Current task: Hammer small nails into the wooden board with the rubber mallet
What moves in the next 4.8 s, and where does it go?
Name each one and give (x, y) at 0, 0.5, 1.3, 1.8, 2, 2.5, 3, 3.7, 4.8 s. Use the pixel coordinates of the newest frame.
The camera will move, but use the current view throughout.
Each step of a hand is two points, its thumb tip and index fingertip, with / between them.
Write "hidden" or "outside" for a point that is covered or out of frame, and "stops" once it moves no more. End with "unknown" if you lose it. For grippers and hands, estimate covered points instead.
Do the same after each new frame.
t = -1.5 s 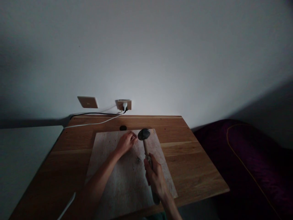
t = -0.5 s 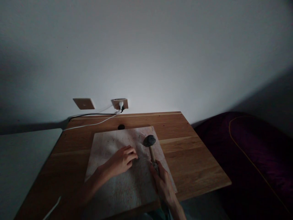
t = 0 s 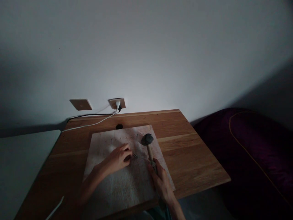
rubber mallet with wooden handle: (150, 153) (149, 152) (149, 152) (149, 153) (149, 152) (148, 154) (137, 151) (130, 147) (135, 149)
left hand: (129, 158)/(131, 160) (123, 139)/(125, 139) (125, 137)/(127, 136) (128, 138)/(127, 137) (127, 136)/(126, 137) (126, 137)/(126, 137) (125, 138)/(126, 137) (127, 140)/(125, 130) (125, 138)/(126, 138)
right hand: (149, 163)/(148, 160) (150, 164)/(149, 159) (150, 164)/(149, 159) (150, 163)/(149, 159) (149, 163)/(148, 160) (145, 165)/(147, 162) (134, 163)/(137, 160) (126, 157)/(130, 155) (132, 160)/(135, 157)

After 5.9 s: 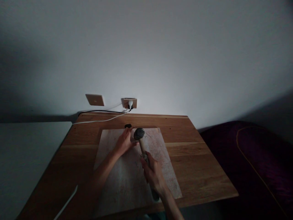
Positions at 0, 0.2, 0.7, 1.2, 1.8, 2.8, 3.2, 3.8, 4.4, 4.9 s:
rubber mallet with wooden handle: (142, 148) (149, 150) (160, 155) (160, 156) (160, 156) (158, 158) (157, 160) (158, 158) stops
small metal nail: hidden hidden hidden hidden hidden (105, 166) (102, 170) (120, 136) (129, 136) (130, 137)
left hand: (138, 142)/(136, 128) (141, 143)/(136, 127) (139, 144)/(140, 139) (134, 164)/(145, 161) (133, 164)/(136, 165) (99, 168)/(102, 169) (98, 172)/(100, 173) (118, 138)/(121, 135) (129, 137)/(130, 137) (129, 137)/(131, 138)
right hand: (142, 158)/(141, 154) (148, 161)/(147, 158) (160, 167)/(158, 162) (162, 168)/(157, 163) (161, 168)/(157, 163) (155, 168)/(156, 167) (154, 169)/(156, 167) (155, 168)/(156, 167) stops

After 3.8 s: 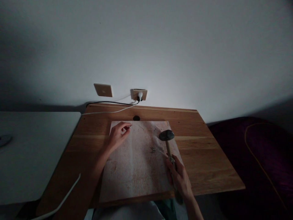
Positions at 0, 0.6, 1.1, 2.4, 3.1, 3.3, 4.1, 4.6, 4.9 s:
rubber mallet with wooden handle: (168, 150) (168, 149) (168, 149) (168, 149) (169, 149) (162, 143) (149, 138) (147, 140) (147, 139)
small metal nail: (130, 127) (138, 128) stops
left hand: (128, 129)/(131, 127) (138, 128)/(139, 129) (138, 129)/(139, 130) (140, 130)/(140, 127) (139, 130)/(139, 131) (140, 131)/(140, 125) (139, 130)/(139, 131) (137, 130)/(138, 130) (138, 132)/(139, 128)
right hand: (167, 159)/(165, 158) (168, 158)/(166, 156) (168, 159)/(166, 157) (167, 158)/(165, 158) (167, 158)/(165, 157) (160, 153)/(159, 151) (147, 147)/(146, 146) (146, 150)/(145, 147) (146, 149)/(145, 144)

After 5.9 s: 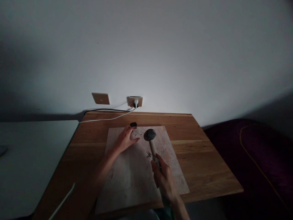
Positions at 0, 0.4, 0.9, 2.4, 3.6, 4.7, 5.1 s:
rubber mallet with wooden handle: (152, 149) (164, 156) (164, 157) (164, 157) (142, 143) (142, 145) (137, 145)
left hand: (138, 137)/(137, 129) (149, 157)/(152, 158) (150, 156)/(152, 157) (132, 136)/(132, 136) (131, 136)/(132, 134) (131, 136)/(131, 137) (131, 138)/(130, 130)
right hand: (152, 160)/(151, 155) (164, 166)/(162, 162) (164, 166)/(162, 163) (165, 166)/(162, 163) (141, 153)/(141, 147) (141, 154)/(140, 150) (137, 154)/(137, 149)

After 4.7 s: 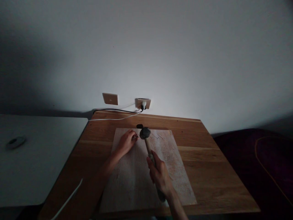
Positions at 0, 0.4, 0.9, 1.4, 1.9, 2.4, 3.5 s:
rubber mallet with wooden handle: (148, 147) (144, 147) (148, 146) (163, 152) (170, 157) (169, 156) (167, 156)
left hand: (138, 138)/(137, 139) (138, 139)/(136, 131) (138, 138)/(138, 136) (139, 142)/(143, 138) (156, 160)/(158, 162) (132, 136)/(133, 138) (135, 137)/(134, 136)
right hand: (147, 157)/(146, 153) (144, 156)/(143, 152) (146, 156)/(146, 151) (161, 162)/(158, 162) (168, 166)/(165, 166) (167, 165)/(163, 164) (166, 166)/(163, 164)

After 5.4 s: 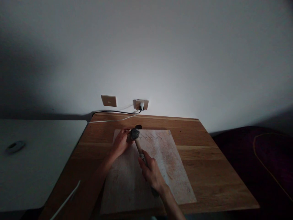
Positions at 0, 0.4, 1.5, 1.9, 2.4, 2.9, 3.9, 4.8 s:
rubber mallet with wooden handle: (139, 149) (163, 152) (155, 156) (151, 157) (141, 149) (135, 147) stops
small metal nail: hidden (155, 159) (127, 137) stops
left hand: (131, 140)/(133, 134) (144, 150)/(148, 147) (126, 136)/(128, 137) (127, 139)/(129, 139) (126, 138)/(127, 139) (126, 140)/(127, 134) (127, 139)/(126, 137) (125, 139)/(125, 141)
right hand: (138, 158)/(139, 152) (161, 163)/(159, 161) (156, 168)/(154, 161) (151, 169)/(152, 161) (140, 161)/(139, 155) (134, 156)/(133, 151) stops

